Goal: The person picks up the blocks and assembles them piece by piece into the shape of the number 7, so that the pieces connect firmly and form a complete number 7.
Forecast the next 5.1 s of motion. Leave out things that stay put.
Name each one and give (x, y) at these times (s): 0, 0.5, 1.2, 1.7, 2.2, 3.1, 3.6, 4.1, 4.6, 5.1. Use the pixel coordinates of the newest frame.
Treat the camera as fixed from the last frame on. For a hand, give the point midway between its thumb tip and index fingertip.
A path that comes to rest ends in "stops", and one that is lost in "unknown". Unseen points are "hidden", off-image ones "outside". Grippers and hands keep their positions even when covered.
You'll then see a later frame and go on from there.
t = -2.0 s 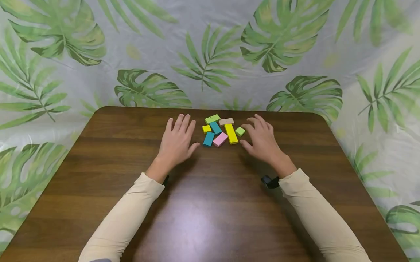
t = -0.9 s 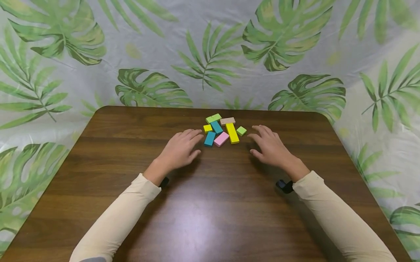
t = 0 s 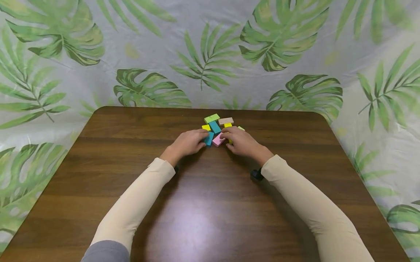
teal rectangular block: (209, 139) (210, 139) (209, 139) (209, 139) (213, 137) (210, 145) (209, 153) (210, 158) (210, 158) (208, 163)
pink rectangular block: (219, 139) (219, 140) (219, 139) (228, 136) (228, 136) (229, 139) (230, 139) stops
long yellow block: (228, 126) (228, 126) (228, 126) (234, 120) (238, 121) stops
left hand: (211, 139) (212, 141) (212, 140) (212, 140) (214, 138) (211, 146) (210, 155) (211, 159) (211, 159) (210, 164)
right hand: (226, 141) (223, 140) (224, 138) (233, 134) (233, 135) (236, 136) stops

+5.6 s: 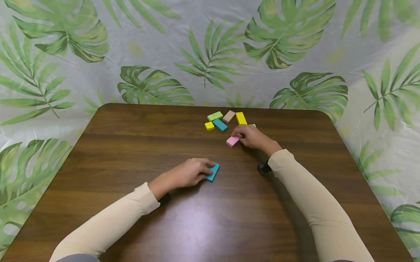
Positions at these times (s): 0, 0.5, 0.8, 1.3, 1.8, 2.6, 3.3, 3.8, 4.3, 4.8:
pink rectangular block: (233, 140) (233, 141) (233, 143) (230, 146) (226, 149) (220, 155) stops
left hand: (213, 173) (213, 174) (213, 173) (214, 174) (215, 174) (215, 172) (215, 172) (216, 167) (219, 164) (220, 164)
right hand: (238, 137) (239, 138) (237, 139) (234, 143) (230, 145) (223, 151) (223, 152) (229, 145) (231, 149) (229, 151)

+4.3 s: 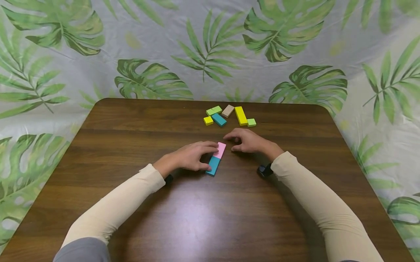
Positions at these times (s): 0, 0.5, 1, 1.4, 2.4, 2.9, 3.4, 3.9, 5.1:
teal rectangular block: (219, 119) (219, 119) (219, 119) (219, 119) (219, 119) (219, 119) (219, 119) (218, 120) (226, 132)
right hand: (230, 144) (228, 146) (227, 146) (227, 146) (242, 134) (246, 130) (240, 126) (225, 121) (232, 133)

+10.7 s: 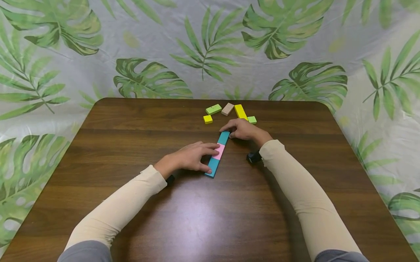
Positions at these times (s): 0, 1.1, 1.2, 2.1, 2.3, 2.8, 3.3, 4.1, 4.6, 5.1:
right hand: (227, 133) (227, 134) (228, 134) (228, 134) (228, 134) (228, 134) (236, 131) (236, 116) (230, 113) (232, 113)

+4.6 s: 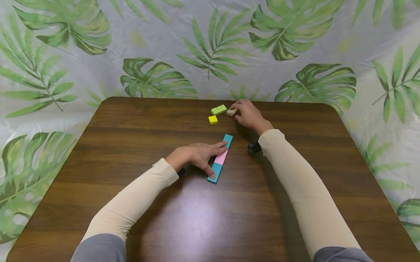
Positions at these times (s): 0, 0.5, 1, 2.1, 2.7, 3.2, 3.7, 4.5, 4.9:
long yellow block: (246, 114) (246, 114) (245, 114) (240, 122) (238, 128) (239, 126) stops
right hand: (235, 113) (237, 114) (247, 114) (244, 122) (242, 124) (243, 122) (244, 121) unknown

